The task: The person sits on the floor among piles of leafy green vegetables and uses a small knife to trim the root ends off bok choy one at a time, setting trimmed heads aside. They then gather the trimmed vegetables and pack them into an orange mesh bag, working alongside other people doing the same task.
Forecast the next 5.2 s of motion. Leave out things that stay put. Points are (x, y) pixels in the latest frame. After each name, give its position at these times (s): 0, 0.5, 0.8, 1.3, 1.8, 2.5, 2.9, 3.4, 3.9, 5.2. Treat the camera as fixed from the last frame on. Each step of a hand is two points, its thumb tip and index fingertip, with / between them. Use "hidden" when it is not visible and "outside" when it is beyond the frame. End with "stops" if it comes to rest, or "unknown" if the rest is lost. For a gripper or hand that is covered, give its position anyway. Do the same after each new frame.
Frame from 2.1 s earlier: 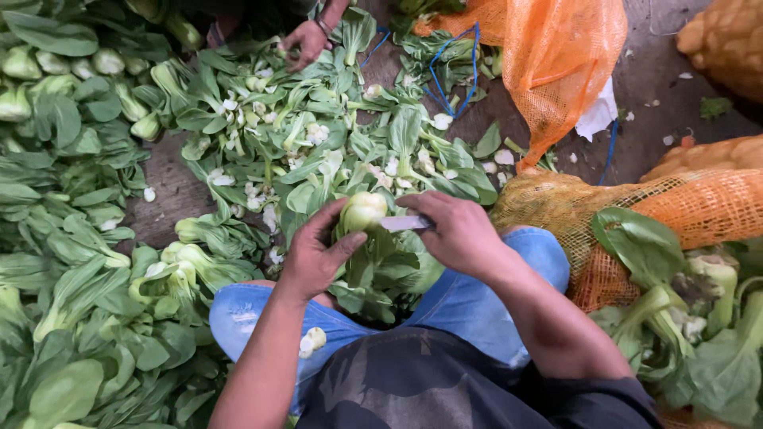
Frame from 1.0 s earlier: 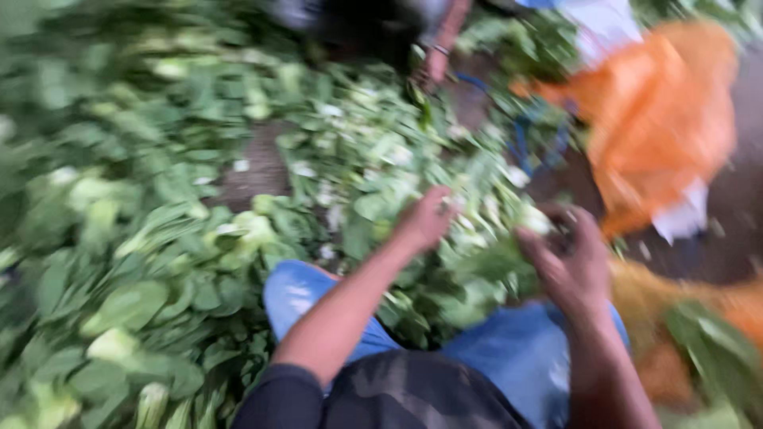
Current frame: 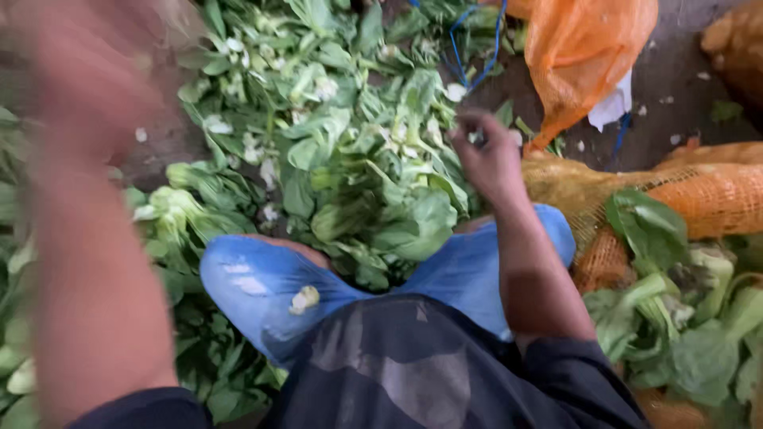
small knife with dark handle: (475, 136) (523, 152) (544, 171) (580, 133) (433, 169) (392, 209) (411, 161) (401, 170) (439, 161) (469, 163)
large bok choy head: (340, 219) (329, 230) (326, 240) (297, 212) (328, 171) (358, 202) (359, 202) (351, 193) (396, 194) (295, 185)
left hand: (180, 31)/outside (316, 253)/(302, 212) (301, 261)/(286, 224) (253, 184)/(267, 156) (356, 187)/(310, 136) (368, 208)/(339, 179) (375, 216)/(337, 180) (372, 216)/(335, 154) (379, 142)/(380, 149) (230, 149)/(275, 133)
right hand: (454, 135)/(461, 120) (494, 145)/(500, 128) (508, 155)/(513, 140) (532, 138)/(538, 123) (448, 179)/(437, 148) (403, 217)/(389, 184) (423, 172)/(426, 168) (373, 201)/(364, 164) (405, 198)/(403, 145) (439, 172)/(438, 159)

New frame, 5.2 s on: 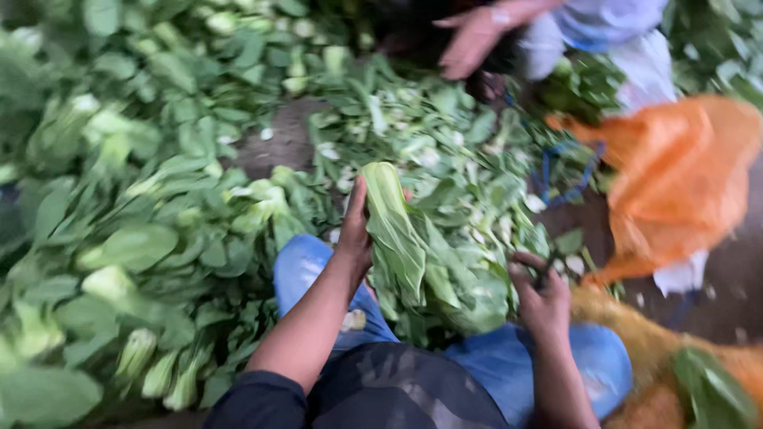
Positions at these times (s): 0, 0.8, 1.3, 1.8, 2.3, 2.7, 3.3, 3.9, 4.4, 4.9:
small knife with dark handle: (545, 272) (585, 272) (612, 272) (555, 257) (511, 271) (460, 278) (476, 268) (511, 283) (485, 255) (531, 251)
bok choy head: hidden hidden (431, 221) (430, 222) (448, 218) (449, 255) (449, 277) (413, 295) (409, 263) outside
right hand: (514, 268)/(516, 257) (533, 263)/(544, 257) (581, 259)/(586, 253) (542, 258)/(552, 250) (516, 281)/(517, 257) (480, 292)/(476, 257) (490, 285)/(487, 269) (481, 287)/(483, 249) (459, 266)/(462, 238) unknown

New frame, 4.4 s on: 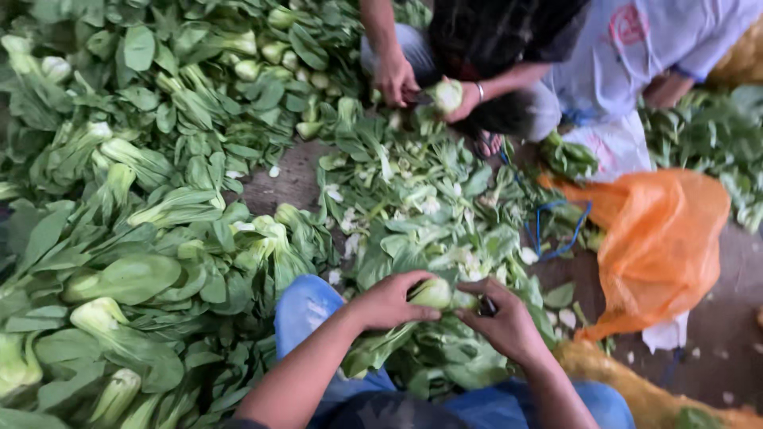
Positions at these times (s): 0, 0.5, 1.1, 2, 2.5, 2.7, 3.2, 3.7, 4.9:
small knife with dark handle: (486, 306) (530, 305) (581, 303) (510, 297) (441, 317) (431, 320) (480, 305) hidden (519, 279)
bok choy head: (411, 310) outside hidden hidden hidden hidden hidden hidden hidden
small bok choy head: hidden hidden (428, 300) (401, 260) (425, 300) (426, 306) (427, 324) (445, 312) (350, 251)
left hand: (431, 311)/(433, 283) outside (406, 315)/(409, 291) (404, 276)/(397, 241) (432, 319)/(420, 278) (430, 327)/(422, 286) (442, 341)/(426, 300) (435, 335)/(434, 298) (362, 257)/(344, 232)

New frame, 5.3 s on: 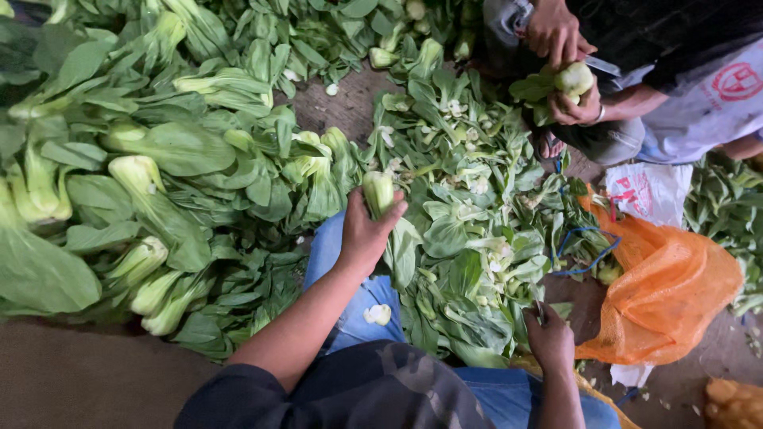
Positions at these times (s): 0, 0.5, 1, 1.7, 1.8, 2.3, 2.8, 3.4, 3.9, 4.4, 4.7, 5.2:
small knife with dark handle: (539, 310) (559, 324) (584, 341) (606, 311) (584, 310) (500, 309) (449, 273) (479, 277) (561, 290) (641, 336) (633, 325) (630, 334)
small bok choy head: (386, 214) (417, 169) hidden hidden hidden hidden hidden hidden hidden hidden hidden hidden
heap of loose bok choy leaves and trimmings: (471, 256) (471, 256) (471, 256) (473, 284) (477, 284) (476, 281) (497, 271) (482, 262) (505, 259) (494, 280) (528, 276) (549, 279)
left hand: (398, 199)/(383, 181) (391, 93)/(415, 87) (509, 170)/(504, 140) (441, 345)/(459, 321) (431, 342)/(452, 319) (420, 345)/(446, 319) (421, 342)/(441, 315) (426, 349)/(446, 320) (441, 317)/(454, 290) (410, 344)/(452, 324) (452, 286)/(490, 279) (453, 263)/(487, 239)

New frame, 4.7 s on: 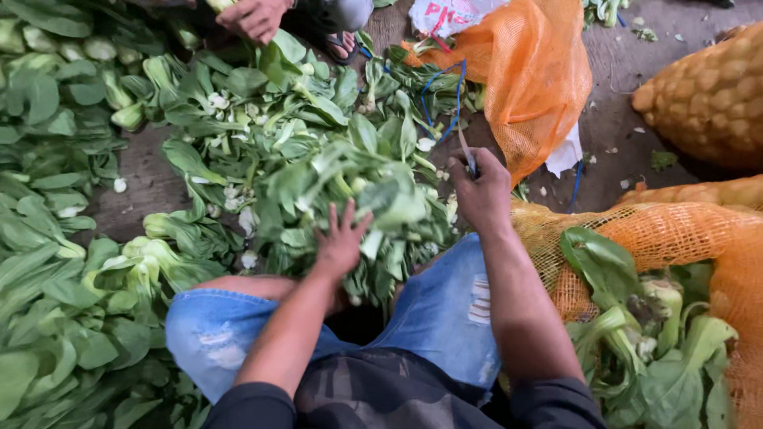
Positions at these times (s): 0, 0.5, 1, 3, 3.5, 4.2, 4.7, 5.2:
small knife with dark handle: (467, 155) (472, 162) (465, 172) outside outside outside outside outside
heap of loose bok choy leaves and trimmings: (352, 203) (352, 203) (340, 175) (336, 179) stops
orange mesh bag of bok choy: (644, 286) (644, 286) (644, 286) (644, 286) (644, 286) (644, 286) (670, 333) (635, 322)
left hand: (348, 245)/(371, 210) (333, 227)/(340, 182) (353, 224)/(355, 174) unknown
right hand: (453, 161)/(458, 157) (455, 174)/(459, 171) (456, 192)/(463, 187) outside outside outside outside outside

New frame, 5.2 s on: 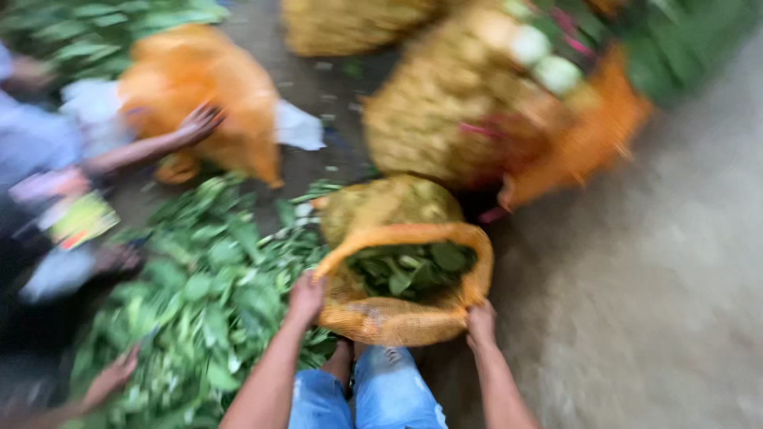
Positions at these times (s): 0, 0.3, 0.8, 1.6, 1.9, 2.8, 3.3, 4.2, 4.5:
orange mesh bag of bok choy: (399, 262) (370, 272) (295, 289) (314, 261) (329, 229) (324, 235) (315, 260) (290, 307) (294, 297)
left hand: (328, 269)/(325, 265) (300, 303)/(299, 304) (271, 354)/(277, 358) (326, 314)/(326, 321) (338, 281)/(335, 285) (320, 282)/(318, 292) (324, 314)/(322, 313) (325, 359)/(329, 354) (328, 349)/(340, 336)
right hand: (471, 298)/(466, 288) (456, 279)/(449, 270) (394, 245)/(389, 244) (374, 202)/(379, 200) (400, 167)/(403, 161) (378, 168)/(385, 158) (359, 186)/(350, 187) (255, 238)/(276, 220) (258, 243)/(255, 221)

